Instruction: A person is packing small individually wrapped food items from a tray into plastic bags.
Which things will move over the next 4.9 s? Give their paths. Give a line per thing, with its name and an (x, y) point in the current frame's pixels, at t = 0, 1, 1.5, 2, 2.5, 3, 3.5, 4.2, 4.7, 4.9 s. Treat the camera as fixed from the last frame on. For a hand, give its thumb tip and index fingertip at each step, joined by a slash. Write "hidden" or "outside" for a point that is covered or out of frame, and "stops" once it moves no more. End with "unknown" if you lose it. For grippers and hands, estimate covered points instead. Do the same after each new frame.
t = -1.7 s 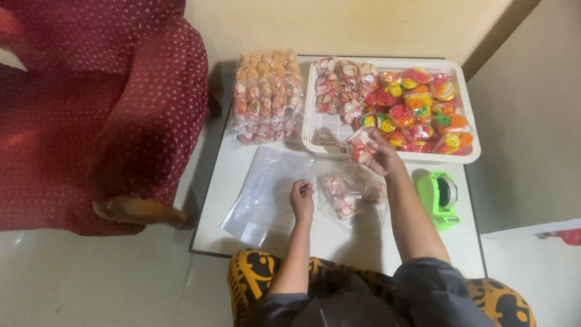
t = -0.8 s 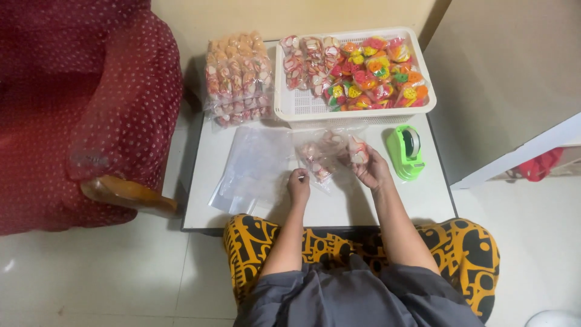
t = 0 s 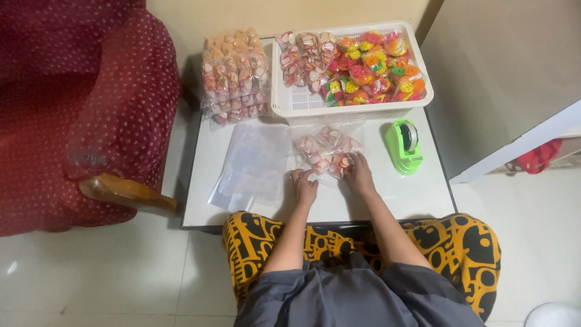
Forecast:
clear plastic bag: (328, 153) (336, 158) (331, 157) (335, 163) (334, 164) (337, 167) (339, 169) stops
red and white snack packet: (308, 145) (313, 151) (309, 154) (313, 157) (312, 156) (310, 145) (315, 150) stops
red and white snack packet: (329, 137) (337, 149) (333, 148) (337, 149) (336, 148) (331, 137) (336, 141) stops
red and white snack packet: (349, 145) (360, 156) (356, 153) (360, 155) (359, 155) (361, 147) (365, 156) (371, 163) (367, 153) (367, 153)
left hand: (317, 182)/(315, 172) (323, 196)/(319, 169) (321, 197)/(321, 167) (329, 201)/(333, 175) (324, 187)/(326, 165) (327, 193)/(338, 189) (320, 185)/(326, 178) (324, 190)/(314, 175) (320, 189)/(318, 180) (315, 189)/(316, 181)
right hand: (346, 172)/(349, 152) (348, 180)/(356, 174) (341, 182)/(343, 172) (342, 182)/(347, 162) (335, 180)/(339, 169) (335, 183)/(339, 161) (344, 184)/(351, 172) (350, 183)/(356, 177) (332, 189)/(328, 179) (332, 191)/(326, 174)

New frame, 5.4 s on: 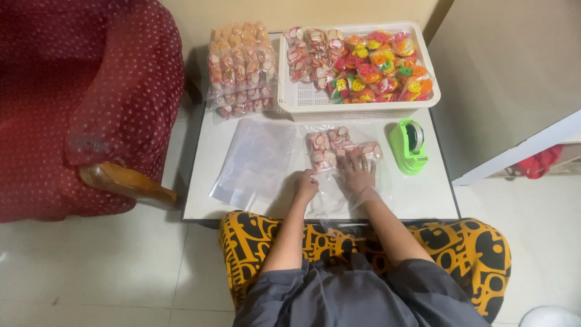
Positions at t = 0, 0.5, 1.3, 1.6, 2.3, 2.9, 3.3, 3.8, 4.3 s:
red and white snack packet: (346, 153) (346, 158) hidden hidden (355, 174) (361, 176) stops
left hand: (314, 184)/(316, 175) (318, 181)/(309, 169) (316, 173)/(308, 165) (315, 172)/(308, 165) (316, 174)/(313, 165) (316, 171)/(315, 160) (317, 171)/(314, 160) (318, 170)/(314, 157) (304, 148)/(305, 135)
right hand: (338, 176)/(340, 159) (324, 184)/(322, 160) (315, 172)/(314, 153) (318, 168)/(315, 156) (323, 151)/(328, 140) (326, 162)/(324, 144) (321, 157)/(325, 143) (317, 147)/(321, 140) (324, 134)/(324, 136)

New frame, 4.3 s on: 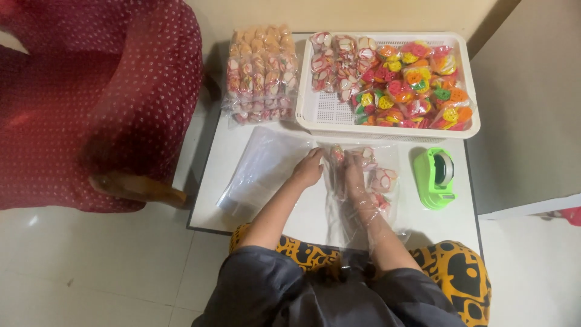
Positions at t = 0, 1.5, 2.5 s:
left hand: (322, 165)/(324, 151) (322, 169)/(337, 152) (321, 171)/(335, 154)
right hand: (345, 153)/(345, 154) (346, 163)/(345, 156) (344, 166)/(347, 158)

